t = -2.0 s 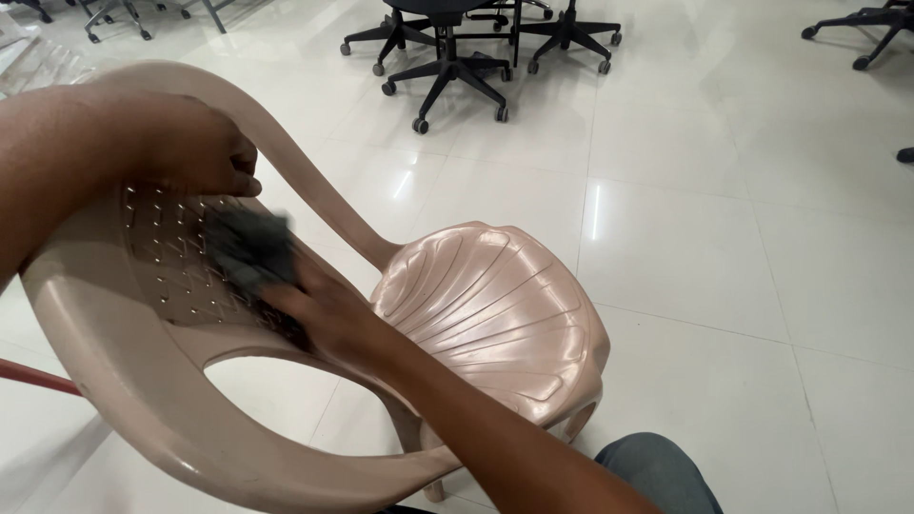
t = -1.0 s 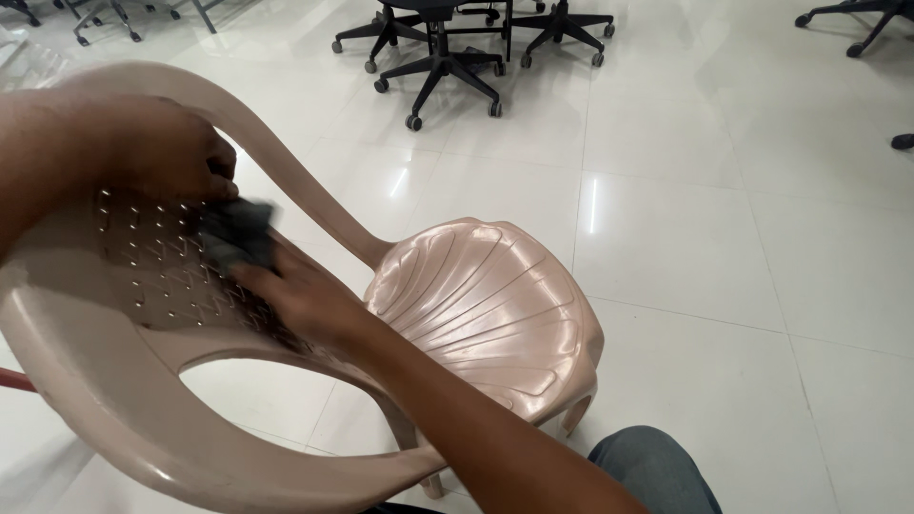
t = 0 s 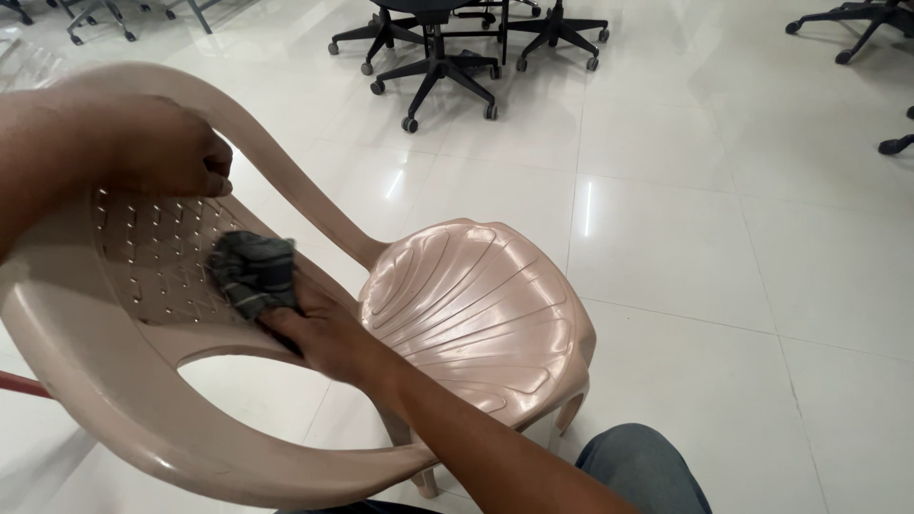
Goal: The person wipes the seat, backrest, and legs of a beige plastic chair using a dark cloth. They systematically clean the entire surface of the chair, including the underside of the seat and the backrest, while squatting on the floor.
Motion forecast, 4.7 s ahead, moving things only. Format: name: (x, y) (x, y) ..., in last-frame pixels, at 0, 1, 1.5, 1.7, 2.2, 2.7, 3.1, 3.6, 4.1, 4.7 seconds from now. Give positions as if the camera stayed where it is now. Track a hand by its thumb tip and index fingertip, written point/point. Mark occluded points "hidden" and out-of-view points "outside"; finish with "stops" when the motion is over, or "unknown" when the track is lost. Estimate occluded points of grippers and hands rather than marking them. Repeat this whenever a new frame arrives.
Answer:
beige plastic chair: (393, 317) (395, 320) (389, 330) (384, 332) (374, 334) (379, 320) (357, 329) (360, 313) (363, 313) (368, 319)
dark checked cloth: (254, 271) (397, 371) (448, 350) (427, 365) (402, 343) (376, 186) (269, 108) (334, 157) (325, 148) (386, 288)
left hand: (220, 188)/(213, 185) (183, 237)/(168, 206) (149, 220)/(151, 167) (178, 205)/(170, 142) (214, 186)/(191, 104) (237, 178)/(212, 111) (227, 129)/(214, 97) (239, 114)/(235, 86) (274, 110)/(248, 80) (275, 139)/(242, 89)
right hand: (270, 315)/(258, 289) (424, 378)/(406, 347) (466, 348)/(455, 319) (447, 364)/(437, 339) (417, 341)/(408, 320) (369, 201)/(385, 192) (268, 152)/(275, 111) (324, 179)/(341, 164) (325, 171)/(342, 142) (392, 322)/(387, 288)

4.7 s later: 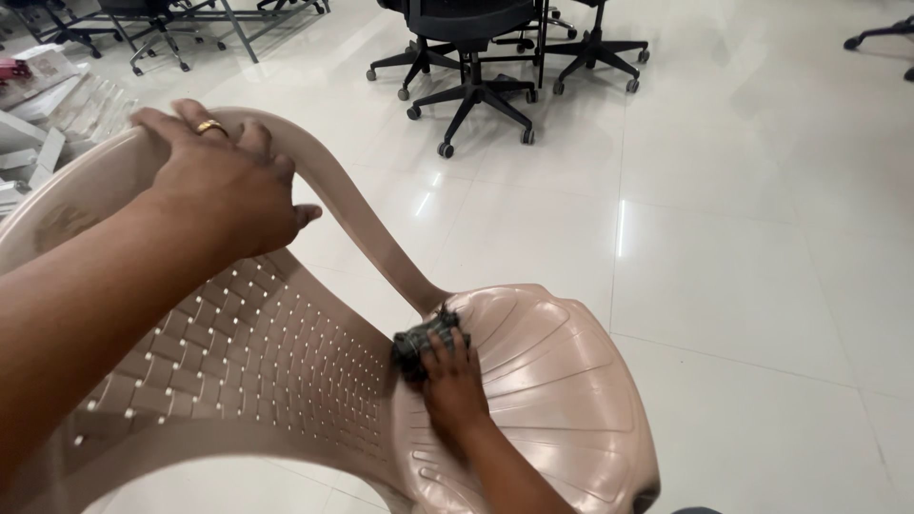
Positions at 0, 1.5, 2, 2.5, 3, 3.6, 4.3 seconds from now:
beige plastic chair: (411, 403) (426, 372) (416, 356) (413, 365) (431, 369) (430, 375) (426, 378)
dark checked cloth: (423, 343) (502, 379) (475, 420) (482, 420) (497, 453) (505, 444) (522, 426)
left hand: (314, 209)/(280, 154) outside/(461, 458) outside/(416, 437) (478, 508)/(416, 433) outside/(432, 432) outside/(428, 431) outside/(425, 429)
right hand: (429, 380)/(424, 343) (518, 413)/(497, 383) (497, 451)/(479, 412) (496, 456)/(480, 416) (512, 488)/(507, 458) (528, 468)/(505, 438) (511, 456)/(506, 412)

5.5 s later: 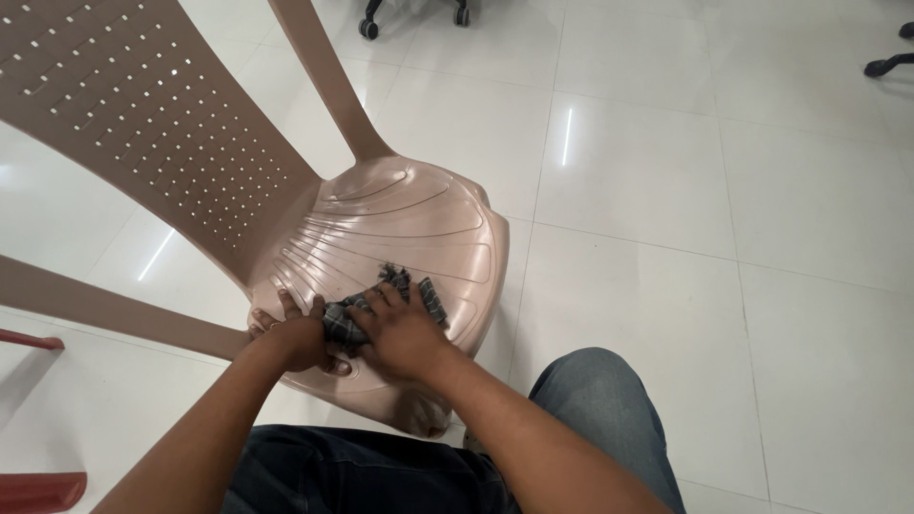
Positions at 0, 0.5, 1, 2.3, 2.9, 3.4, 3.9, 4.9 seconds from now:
beige plastic chair: (317, 243) (316, 244) (324, 242) (326, 245) (345, 226) (335, 234) (337, 229) (342, 231)
dark checked cloth: (371, 307) (400, 280) (421, 279) (440, 236) (472, 217) (430, 282) (420, 253) (419, 231)
left hand: (351, 375)/(319, 294) (349, 377)/(316, 294) (333, 374)/(324, 294) (379, 413)/(350, 318) (363, 389)/(353, 296) (332, 347)/(318, 298) (354, 341)/(327, 288) (356, 330)/(336, 287)
right hand: (362, 353)/(356, 306) (392, 320)/(389, 272) (407, 311)/(415, 275) (423, 267)/(433, 222) (457, 243)/(484, 202) (429, 313)/(455, 277) (422, 272)/(408, 238) (403, 267)/(412, 220)

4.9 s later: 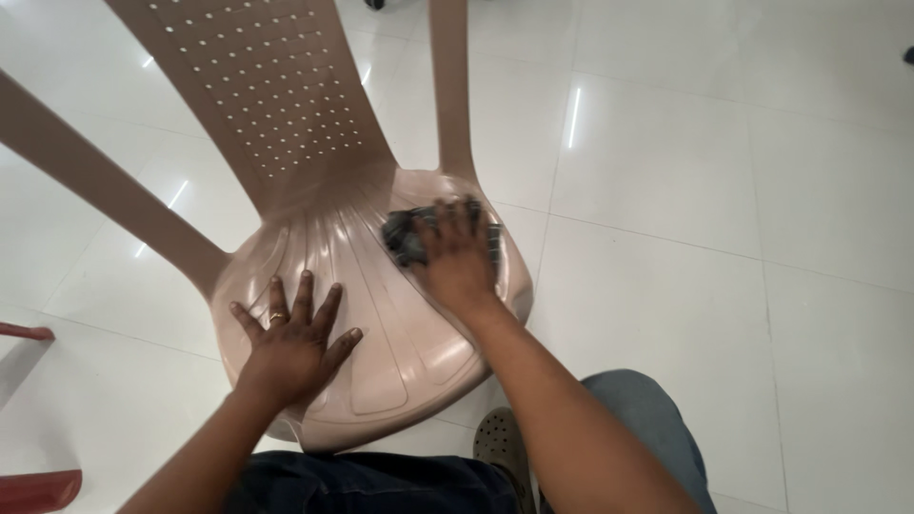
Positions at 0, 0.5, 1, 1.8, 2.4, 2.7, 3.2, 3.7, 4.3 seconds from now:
beige plastic chair: (343, 231) (340, 232) (334, 228) (334, 228) (328, 242) (331, 217) (333, 232) (334, 224) (341, 230)
dark checked cloth: (426, 233) (404, 254) (406, 235) (368, 282) (343, 214) (321, 259) (391, 194) (378, 252) (384, 312)
left hand: (356, 339)/(335, 291) (322, 325)/(322, 295) (324, 327)/(320, 295) (324, 328)/(321, 308) (329, 335)/(324, 313) (327, 332)/(322, 311) (329, 333)/(322, 307) (326, 330)/(321, 304) (325, 326)/(322, 306)
right hand: (407, 272)/(419, 221) (390, 290)/(399, 236) (388, 272)/(397, 222) (360, 320)/(357, 264) (328, 249)/(340, 197) (324, 294)/(309, 247) (388, 229)/(388, 181) (382, 286)/(366, 238) (389, 354)/(373, 299)

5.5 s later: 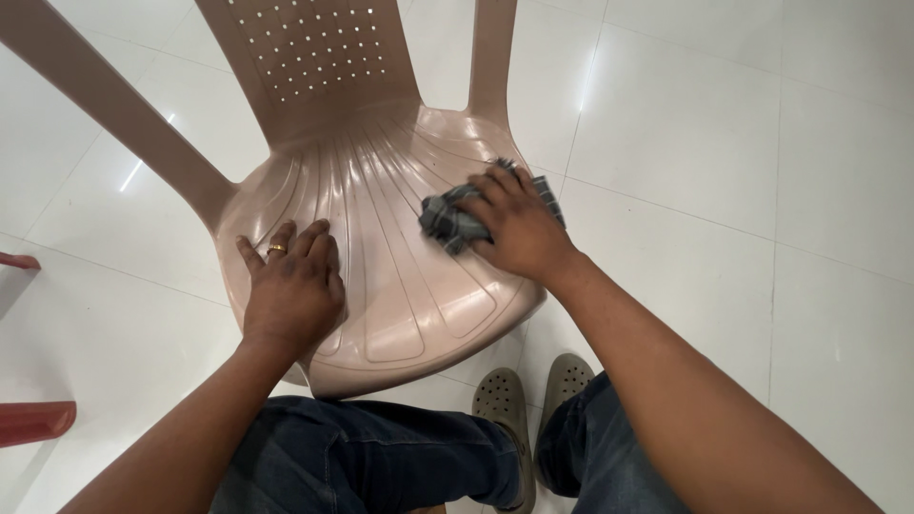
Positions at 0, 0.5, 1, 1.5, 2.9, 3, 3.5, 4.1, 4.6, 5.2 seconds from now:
dark checked cloth: (474, 211) (402, 279) (438, 231) (404, 243) (387, 237) (387, 236) (399, 217) (437, 187) (380, 231) (391, 224)
right hand: (463, 255)/(456, 202) (394, 321)/(392, 264) (418, 267)/(412, 211) (387, 280)/(383, 223) (378, 281)/(370, 221) (379, 278)/(370, 219) (381, 257)/(387, 198) (415, 224)/(427, 171) (372, 273)/(361, 214) (375, 265)/(377, 203)

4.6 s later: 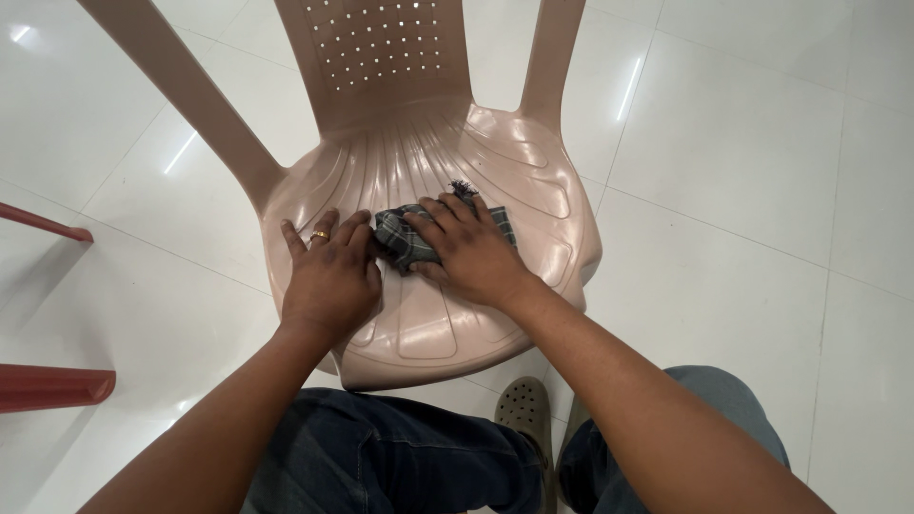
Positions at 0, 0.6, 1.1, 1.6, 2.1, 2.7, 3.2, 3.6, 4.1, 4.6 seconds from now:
dark checked cloth: (428, 231) (440, 225) (443, 213) (429, 228) (447, 213) (474, 193) (433, 230) (475, 164) (417, 211) (513, 176)
right hand: (416, 273)/(411, 213) (420, 265)/(428, 203) (427, 255)/(431, 196) (407, 271)/(415, 211) (424, 249)/(439, 193) (453, 225)/(464, 190) (419, 272)/(419, 228) (449, 188)/(463, 145) (400, 255)/(397, 212) (503, 218)/(496, 178)

